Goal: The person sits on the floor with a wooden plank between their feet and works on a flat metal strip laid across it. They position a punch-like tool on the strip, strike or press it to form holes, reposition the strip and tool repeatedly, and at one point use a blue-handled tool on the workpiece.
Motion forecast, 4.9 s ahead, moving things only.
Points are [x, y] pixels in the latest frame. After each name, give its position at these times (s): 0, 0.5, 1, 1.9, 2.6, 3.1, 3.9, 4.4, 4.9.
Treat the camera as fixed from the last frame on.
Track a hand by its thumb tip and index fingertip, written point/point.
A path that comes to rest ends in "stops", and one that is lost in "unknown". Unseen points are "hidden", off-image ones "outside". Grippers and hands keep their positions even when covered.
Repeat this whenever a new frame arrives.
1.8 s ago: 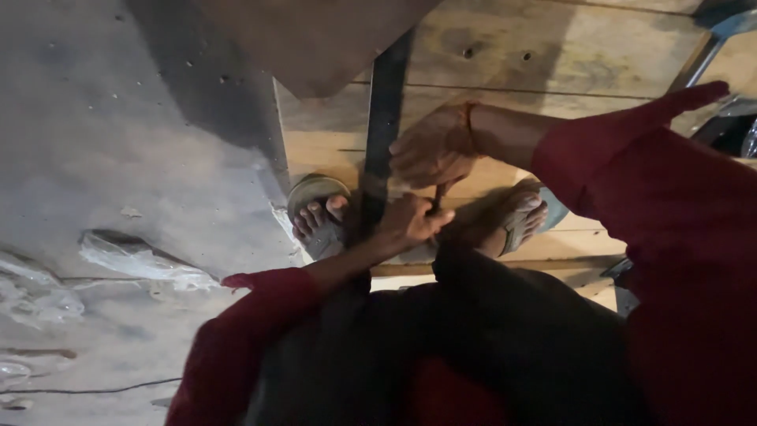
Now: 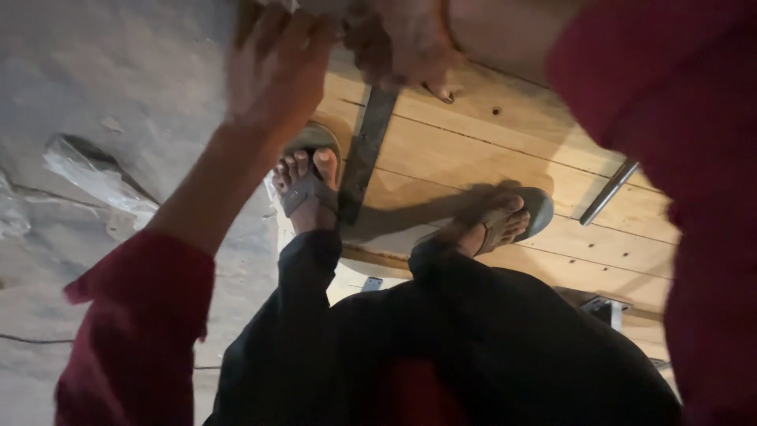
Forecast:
long dark metal rod wrench: [423, 76] hidden hidden [463, 76] [442, 120] [433, 117] [443, 138] [429, 162] [418, 145]
left hand: [304, 51]/[315, 36] [335, 87]/[335, 82] [368, 103]/[365, 97] [379, 164]/[379, 161] [419, 155]/[423, 147] [469, 169]/[481, 155] [477, 156]/[489, 144] [445, 185]/[436, 190] [404, 187]/[398, 171]

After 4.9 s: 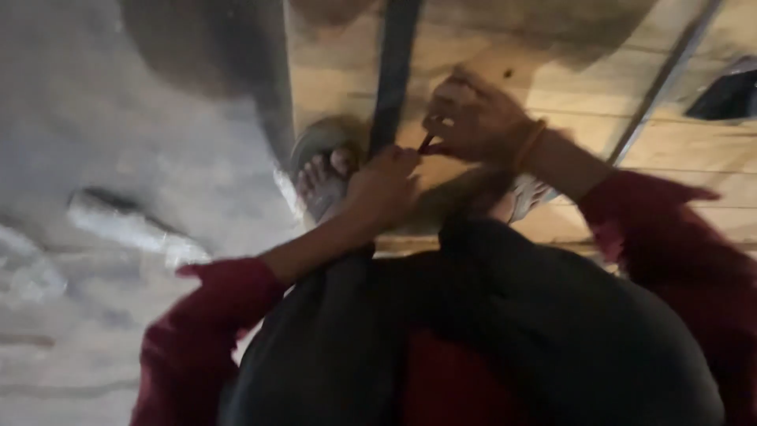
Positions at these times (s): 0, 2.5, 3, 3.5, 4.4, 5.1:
long dark metal rod wrench: [432, 133] hidden outside outside [494, 20] [455, 59]
left hand: [424, 177]/[414, 161] [408, 128]/[408, 114] unknown

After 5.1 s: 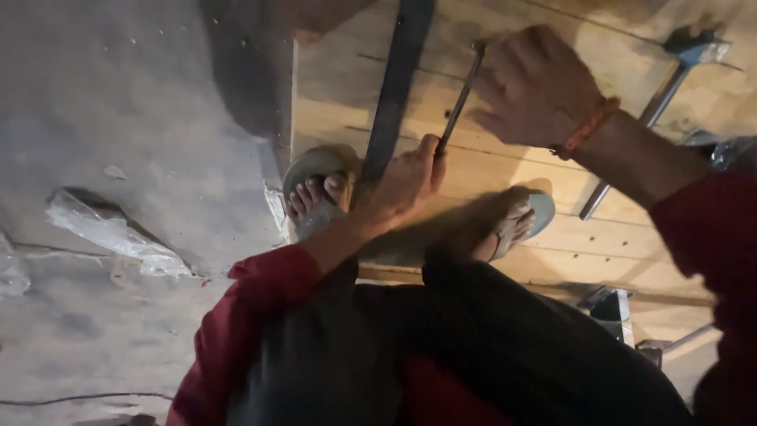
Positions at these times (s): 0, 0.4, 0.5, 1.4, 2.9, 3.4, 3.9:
long dark metal rod wrench: [458, 104] [448, 149] [451, 154] outside hidden [516, 20] [506, 33]
left hand: [445, 162]/[437, 149] [452, 169]/[447, 146] [446, 176]/[440, 163] outside [404, 176]/[413, 162] [417, 186]/[423, 178] [397, 201]/[413, 190]
right hand: [475, 101]/[484, 75] [458, 140]/[432, 135] [453, 133]/[429, 130] [481, 8]/outside unknown

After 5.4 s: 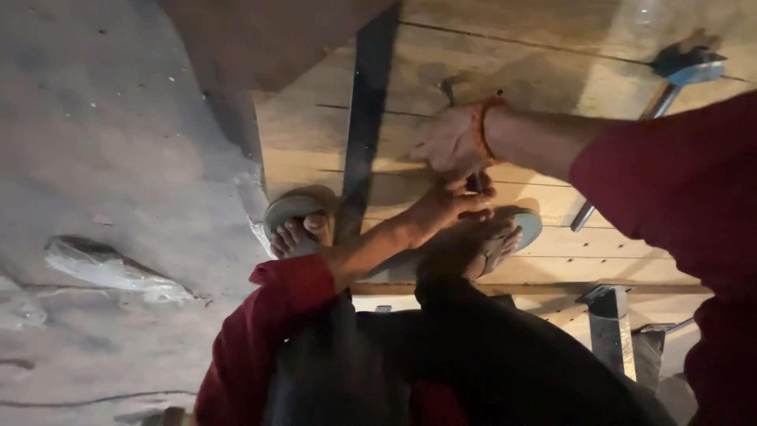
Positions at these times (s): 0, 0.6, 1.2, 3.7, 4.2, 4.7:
long dark metal rod wrench: [466, 144] [444, 155] [395, 167] hidden [496, 52] [472, 59]
left hand: [490, 197]/[492, 186] [464, 201]/[464, 202] [387, 195]/[378, 189] [401, 199]/[401, 185] [405, 205]/[406, 192] [401, 224]/[403, 214]
right hand: [447, 185]/[451, 173] [427, 154]/[425, 148] [409, 144]/[421, 140] unknown

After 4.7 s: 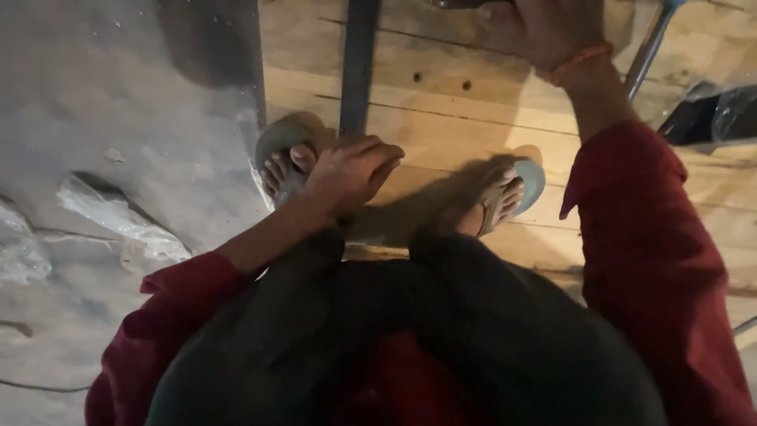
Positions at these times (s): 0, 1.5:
long dark metal rod wrench: [473, 4] [459, 114]
left hand: [395, 165]/[397, 157] [479, 148]/[478, 149]
right hand: [506, 16]/[500, 1] [467, 87]/[469, 77]

